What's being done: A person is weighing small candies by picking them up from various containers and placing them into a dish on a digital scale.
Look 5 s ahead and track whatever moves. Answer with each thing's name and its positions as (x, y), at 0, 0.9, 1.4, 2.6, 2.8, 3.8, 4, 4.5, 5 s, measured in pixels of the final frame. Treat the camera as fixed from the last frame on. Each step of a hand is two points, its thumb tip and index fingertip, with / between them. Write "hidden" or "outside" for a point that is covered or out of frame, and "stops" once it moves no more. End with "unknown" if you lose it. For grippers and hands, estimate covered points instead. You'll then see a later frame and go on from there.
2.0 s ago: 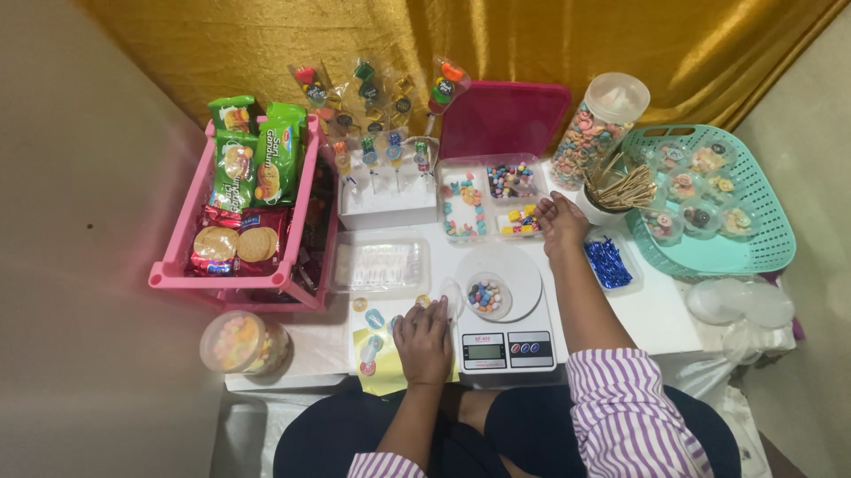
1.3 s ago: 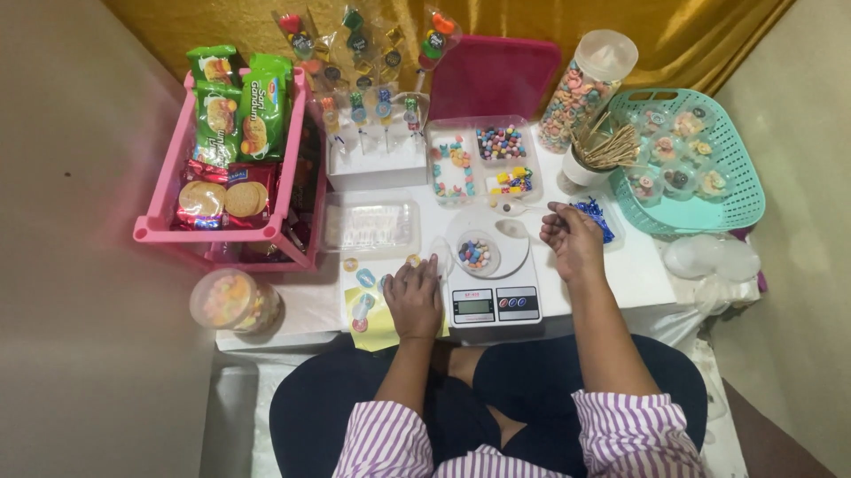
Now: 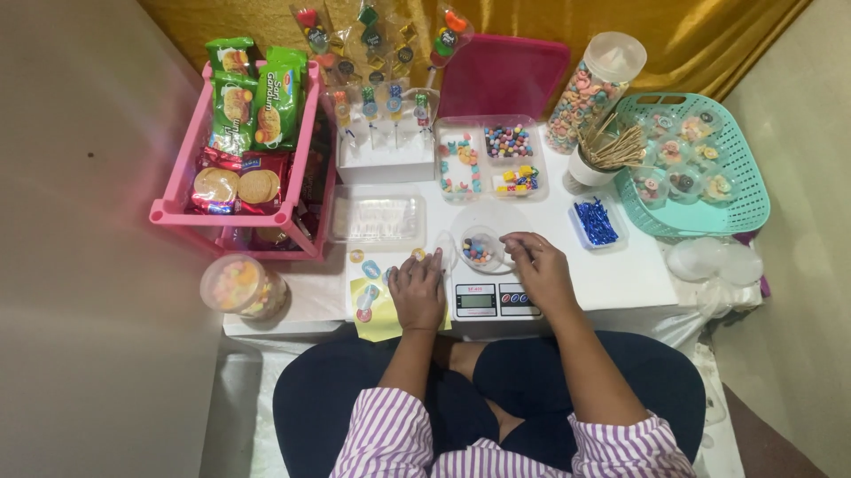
right hand: (512, 241)/(503, 241) (500, 239)/(497, 246) (503, 232)/(499, 241) (498, 233)/(500, 232) (499, 235)/(500, 237) (501, 234)/(503, 235) (499, 239)/(500, 240) (508, 233)/(506, 240) (491, 242)/(489, 247)

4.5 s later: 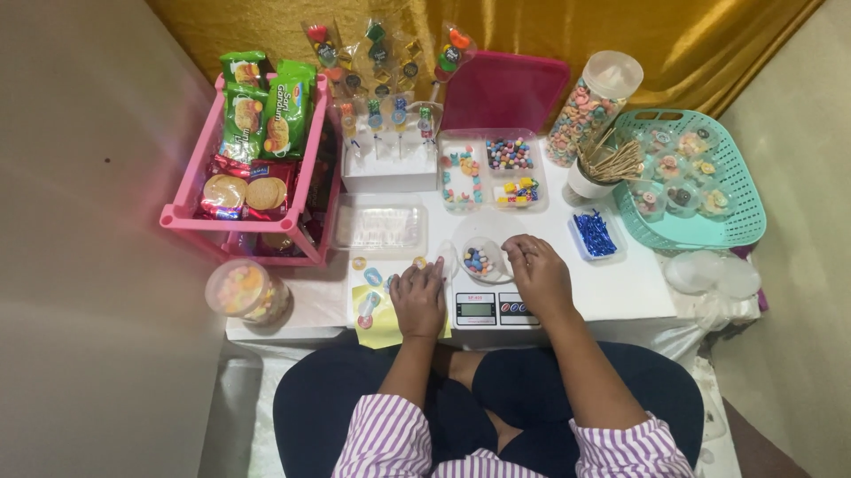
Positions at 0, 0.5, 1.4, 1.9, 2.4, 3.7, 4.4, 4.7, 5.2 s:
right hand: (509, 243)/(506, 250) (491, 251)/(489, 256) (507, 254)/(501, 252) (515, 245)/(506, 246) (514, 242)/(509, 243) (505, 251)/(503, 252) (506, 256)/(503, 256) (501, 257)/(497, 257) (509, 252)/(506, 257)

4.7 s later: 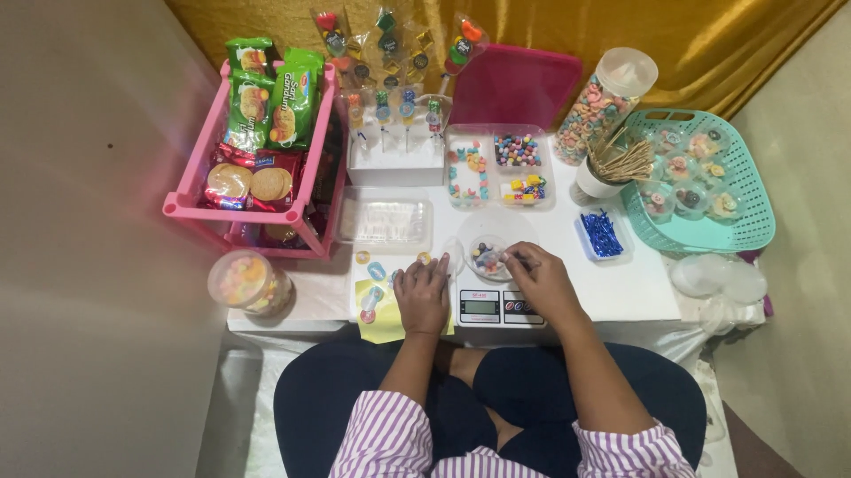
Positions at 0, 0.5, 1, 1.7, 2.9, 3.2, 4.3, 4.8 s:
small clear plastic spoon: (501, 256) (506, 258) (504, 258) (545, 189) (526, 150) (527, 152) (530, 250) (512, 269)
right hand: (508, 259)/(504, 258) (516, 254)/(513, 259) (515, 255)/(511, 259) (565, 191)/(558, 187) (542, 147)/(540, 147) (549, 151)/(546, 151) (562, 254)/(555, 250) (522, 279)/(519, 266)

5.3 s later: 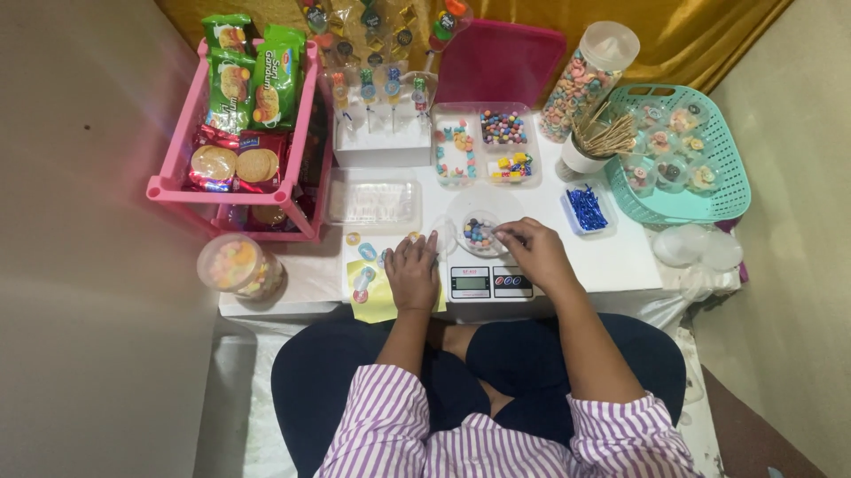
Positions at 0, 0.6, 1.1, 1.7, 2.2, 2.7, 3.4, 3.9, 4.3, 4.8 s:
small clear plastic spoon: (492, 232) (496, 222) (494, 238) (493, 243) (491, 244) (493, 244) (500, 238) (506, 223) (506, 213) (542, 158)
left hand: (435, 257)/(438, 232) (435, 258)/(436, 234) (432, 262)/(401, 231) (377, 246)/(361, 227) (396, 257)/(362, 228) (393, 242)/(386, 225) (491, 255)/(474, 197) (488, 249)/(475, 205) (488, 240)/(477, 201) (488, 236)/(476, 200)
right hand: (501, 238)/(498, 232) (505, 223)/(502, 219) (504, 242)/(500, 237) (504, 254)/(499, 246) (503, 257)/(498, 249) (504, 258)/(499, 249) (508, 245)/(504, 239) (518, 225)/(514, 223) (519, 215)/(513, 214) (557, 152)/(551, 151)

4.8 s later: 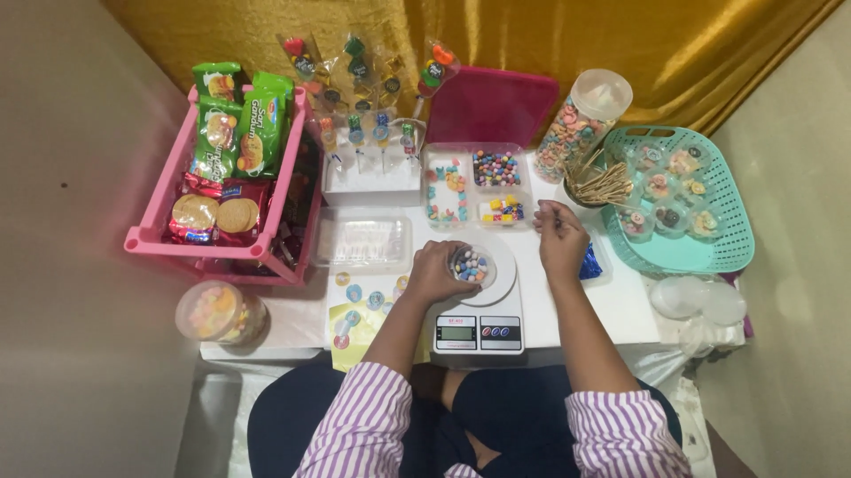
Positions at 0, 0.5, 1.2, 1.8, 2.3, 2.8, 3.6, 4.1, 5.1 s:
small clear plastic spoon: (531, 212) (517, 172) (518, 182) (522, 219) (496, 271) (487, 273) (485, 274) (474, 270) (484, 259)
right hand: (546, 207)/(540, 205) (525, 177)/(522, 176) (541, 184)/(533, 183) (554, 215)/(543, 215) (516, 275)/(510, 269) (498, 276)/(492, 271) (499, 273)/(493, 275) (482, 270)/(479, 272) (495, 257)/(491, 259)

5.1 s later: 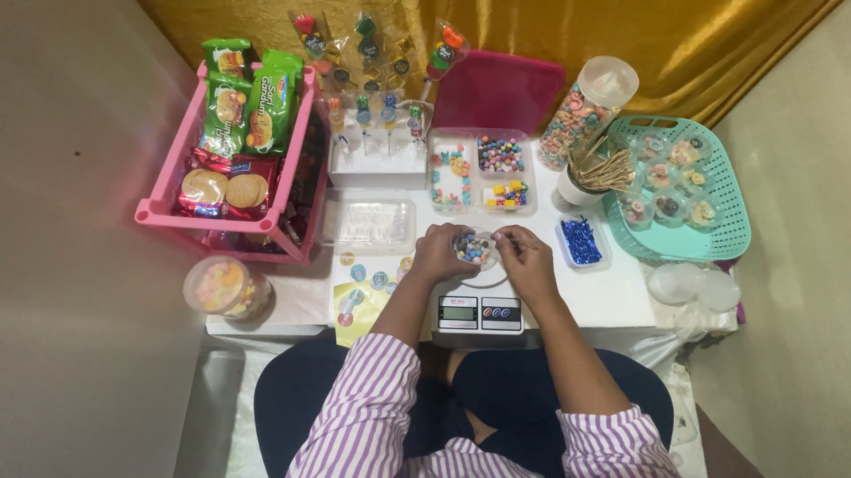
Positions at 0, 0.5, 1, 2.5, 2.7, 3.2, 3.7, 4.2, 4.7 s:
small clear plastic spoon: (488, 238) (530, 190) (517, 150) (533, 184) (526, 203) (508, 251) (497, 258) (485, 269) (492, 251)
right hand: (499, 236)/(495, 238) (550, 190)/(542, 187) (526, 152)/(526, 152) (563, 186)/(550, 184) (566, 207)/(552, 206) (538, 254)/(529, 251) (517, 262)/(509, 259) (499, 280)/(491, 276) (503, 254)/(498, 248)

